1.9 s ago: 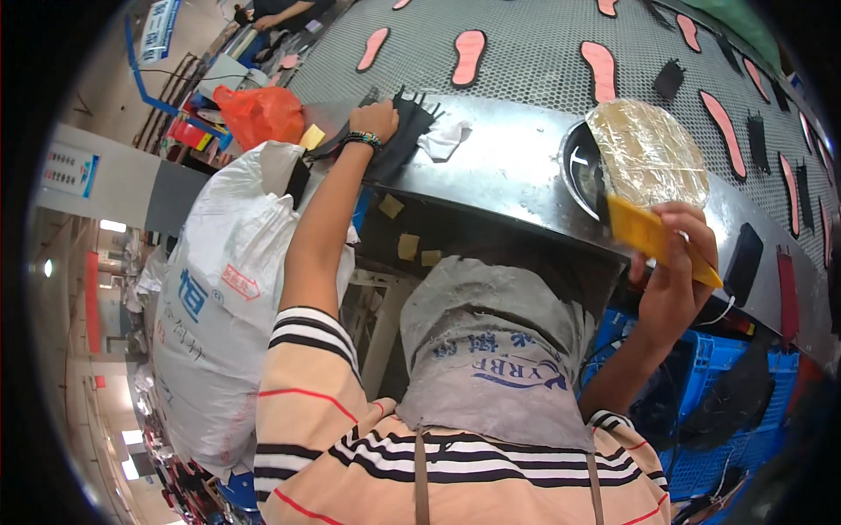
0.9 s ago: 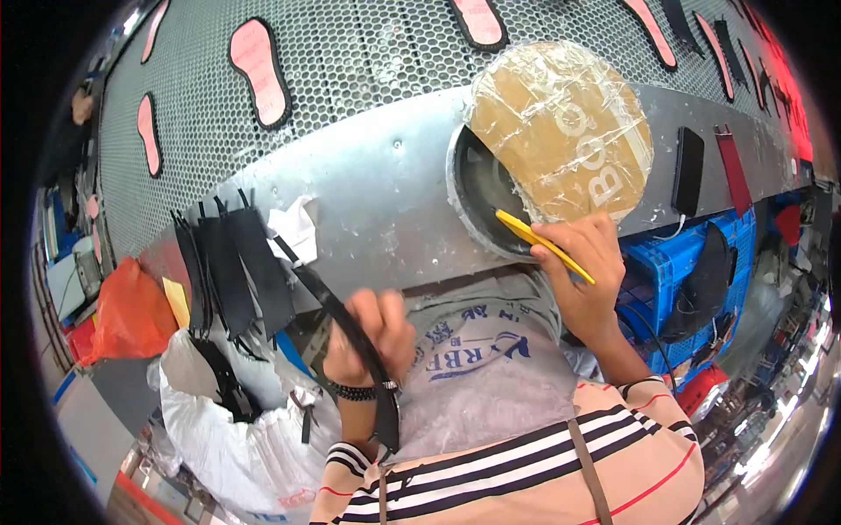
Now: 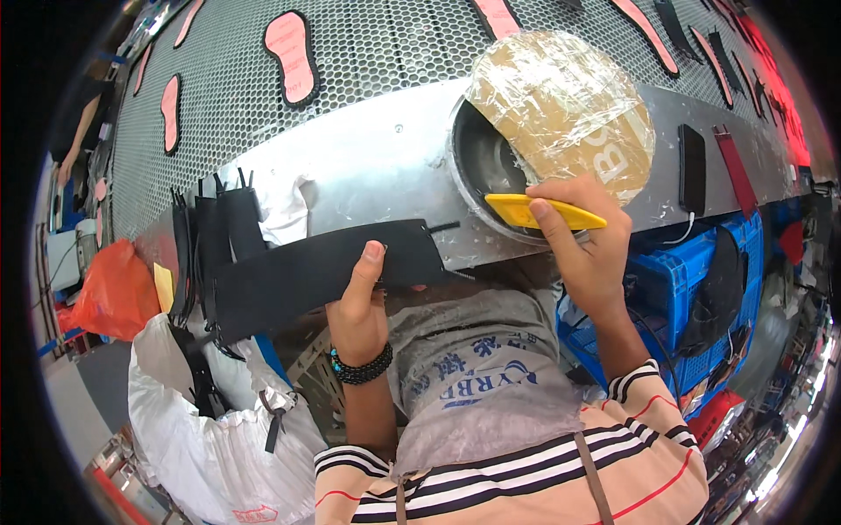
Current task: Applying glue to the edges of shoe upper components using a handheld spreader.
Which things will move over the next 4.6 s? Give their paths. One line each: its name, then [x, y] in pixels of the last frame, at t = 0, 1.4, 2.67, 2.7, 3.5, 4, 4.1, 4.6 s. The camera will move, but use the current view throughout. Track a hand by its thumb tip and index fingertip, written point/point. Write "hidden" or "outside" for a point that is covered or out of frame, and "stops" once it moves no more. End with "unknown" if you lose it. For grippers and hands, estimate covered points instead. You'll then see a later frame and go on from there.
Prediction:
yellow glue spreader brush: [543, 213] [539, 252] [543, 213] [554, 217] [515, 211] [541, 223] [533, 241] [513, 259]
black shoe upper strip: [328, 276] [316, 267] [396, 279] [373, 266] [297, 265] [304, 264] [316, 261] [317, 272]
left hand: [372, 242]/[399, 245] [378, 209]/[387, 186] [334, 316]/[397, 283] [300, 308]/[386, 274] [353, 237]/[346, 218] [363, 243]/[357, 224] [379, 246]/[375, 236] [388, 251]/[363, 231]
right hand: [540, 203]/[540, 195] [520, 262]/[532, 242] [480, 218]/[482, 190] [482, 219]/[489, 197] [499, 209]/[504, 196] [515, 217]/[517, 206] [506, 230]/[512, 214] [481, 247]/[492, 234]

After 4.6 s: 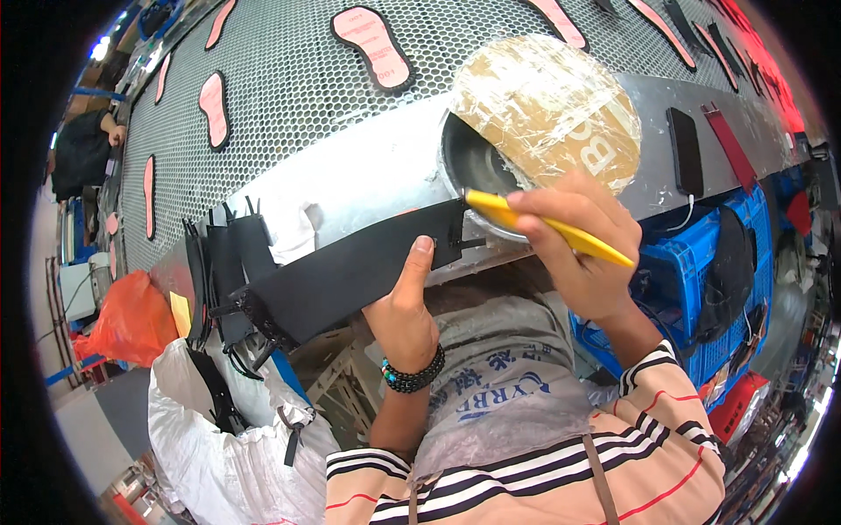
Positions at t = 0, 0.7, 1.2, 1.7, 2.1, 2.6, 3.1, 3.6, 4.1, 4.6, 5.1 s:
yellow glue spreader brush: [545, 227] [524, 296] [506, 260] [499, 224] [631, 224] [606, 169] [528, 202] [521, 213] [491, 221] [502, 255] [529, 212]
black shoe upper strip: [355, 269] [346, 271] [327, 290] [318, 273] outside [525, 9] stops
black shoe upper strip: hidden hidden hidden hidden [230, 311] [252, 264] [239, 328] [315, 229] [306, 251] [298, 248] [283, 253]
left hand: [424, 246]/[399, 228] [408, 249]/[400, 232] [385, 242]/[374, 233] [366, 238]/[365, 218] outside/[448, 16] [271, 303]/[240, 292] [226, 338]/[202, 292] [358, 230]/[351, 229] [362, 234]/[354, 232] [352, 227]/[340, 225] [333, 224]/[323, 217]
right hand: [515, 221]/[525, 206] [499, 309]/[494, 284] [487, 242]/[490, 237] [467, 209]/[471, 196] [631, 206]/[636, 199] [603, 174]/[598, 158] [518, 211]/[516, 186] [514, 216]/[512, 199] [481, 235]/[476, 209] [496, 300]/[480, 274] [508, 220]/[514, 200]

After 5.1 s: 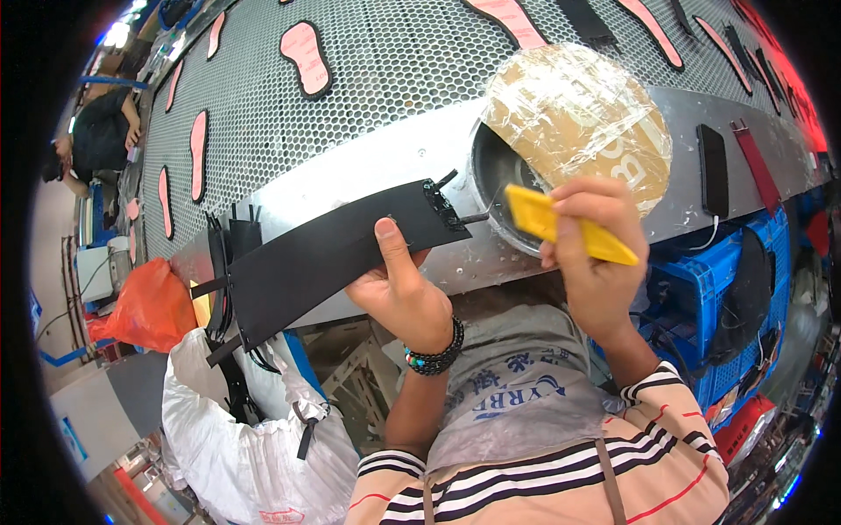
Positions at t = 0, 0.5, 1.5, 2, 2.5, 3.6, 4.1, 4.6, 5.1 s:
yellow glue spreader brush: [569, 224] [522, 213] [578, 209] [567, 222] [531, 283] [544, 197] [519, 280] [618, 187] [696, 197]
black shoe upper strip: [344, 249] [330, 255] [371, 248] [360, 274] [337, 275] [340, 276] [314, 291] [315, 277] outside
left hand: [382, 222]/[371, 214] [387, 233]/[373, 224] [358, 236]/[377, 197] [399, 259]/[383, 232] [385, 243]/[376, 222] [393, 230]/[372, 199] [376, 233]/[355, 203] [378, 215]/[364, 180] [280, 153]/[269, 154]
right hand: [550, 230]/[557, 212] [533, 196]/[523, 189] [563, 199]/[559, 190] [545, 219]/[545, 203] [504, 308]/[500, 264] [527, 176]/[532, 169] [511, 249]/[518, 243] [610, 160]/[611, 156] [717, 178]/[709, 168]

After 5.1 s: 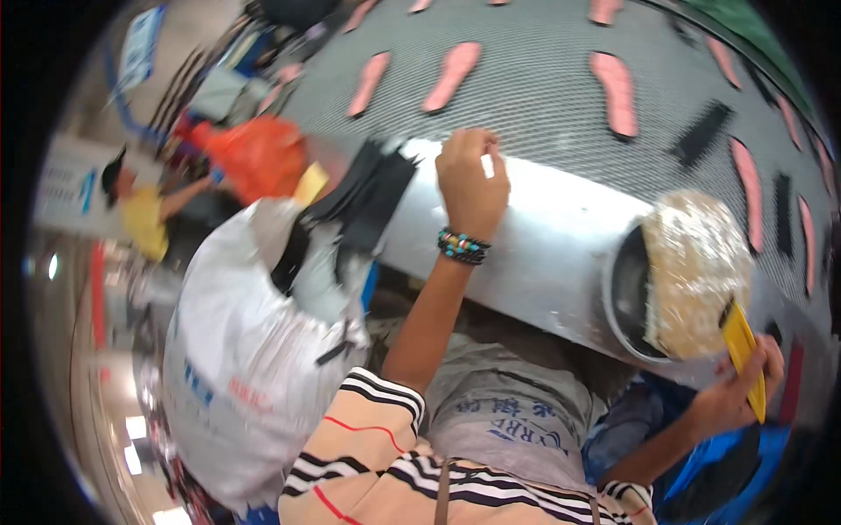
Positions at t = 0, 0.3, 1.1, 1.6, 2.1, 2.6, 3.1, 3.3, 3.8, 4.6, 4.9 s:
yellow glue spreader brush: [744, 358] [711, 313] [642, 321] [628, 316] [650, 307] [587, 320] [582, 341] [613, 334] [598, 290] [562, 354] [504, 350]
black shoe upper strip: [378, 201] [380, 212] [501, 271] [505, 263] [482, 230] [472, 231] [464, 228] [463, 237] [458, 248] [425, 322] [383, 295]
left hand: [502, 149]/[491, 143] [391, 226]/[370, 209] [464, 268]/[488, 221] [507, 270]/[505, 222] [501, 234]/[493, 192] [501, 237]/[495, 194] [485, 227]/[475, 185] [485, 234]/[473, 191] [492, 247]/[488, 204] [365, 292]/[436, 311] [423, 312]/[433, 248]
right hand: [762, 352]/[761, 344] [727, 303]/[724, 294] [633, 320]/[640, 306] [620, 316]/[625, 305] [647, 301]/[652, 284] [575, 315]/[578, 301] [572, 336]/[572, 322] [601, 321]/[610, 307] [603, 280]/[609, 268] [514, 338]/[531, 327] [469, 338]/[483, 329]

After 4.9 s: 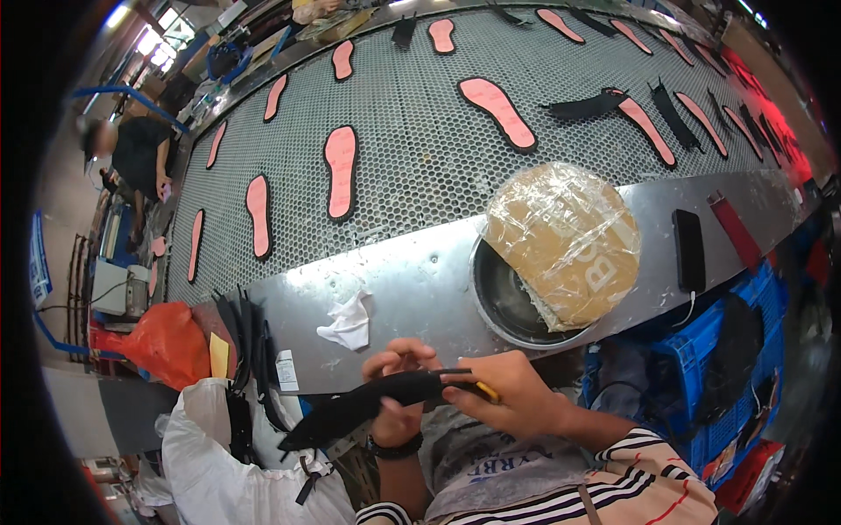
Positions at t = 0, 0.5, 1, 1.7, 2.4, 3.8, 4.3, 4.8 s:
yellow glue spreader brush: [482, 388] [525, 310] [533, 311] [483, 366] [492, 360] [601, 322] [565, 316] [511, 339]
black shoe upper strip: [365, 403] [366, 363] [373, 360] [359, 373] [340, 369] [427, 159] stops
black shoe upper strip: hidden hidden hidden hidden hidden [212, 329] [207, 336] [201, 311]
left hand: [402, 397]/[380, 343] [403, 343]/[389, 324] [412, 338]/[407, 328] [407, 344]/[399, 335] [381, 334]/[390, 338] [232, 349]/[218, 346] [204, 351]/[201, 361] [190, 335]/[187, 341]
right hand: [450, 395]/[456, 383] [515, 313]/[515, 299] [520, 312]/[519, 299] [468, 376]/[460, 360] [476, 350]/[478, 346] [612, 305]/[611, 284] [566, 305]/[559, 287] [504, 335]/[496, 324]

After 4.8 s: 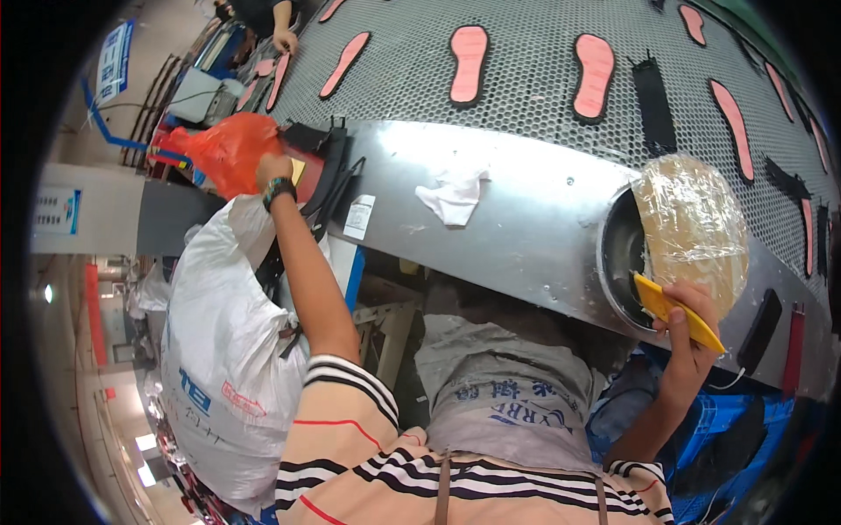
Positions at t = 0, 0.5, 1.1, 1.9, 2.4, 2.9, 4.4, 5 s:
yellow glue spreader brush: [677, 312] [651, 303] [631, 297] [610, 298] [591, 317] [599, 317] [607, 298] [615, 294]
black shoe upper strip: [302, 139] [236, 123] [420, 250] [470, 248] [468, 242] [446, 241] [461, 280] [420, 242]
left hand: [279, 160]/[271, 165] [244, 116]/[251, 115] [421, 267]/[439, 216] [524, 253]/[525, 268] [520, 245]/[525, 261] [502, 238]/[515, 245] [537, 293]/[526, 188] [475, 256]/[477, 227]
right hand: [675, 305]/[669, 292] [645, 306]/[647, 282] [627, 296]/[630, 280] [599, 300]/[604, 279] [583, 335]/[583, 311] [593, 309]/[602, 298] [579, 268]/[578, 259] [610, 297]/[612, 277]

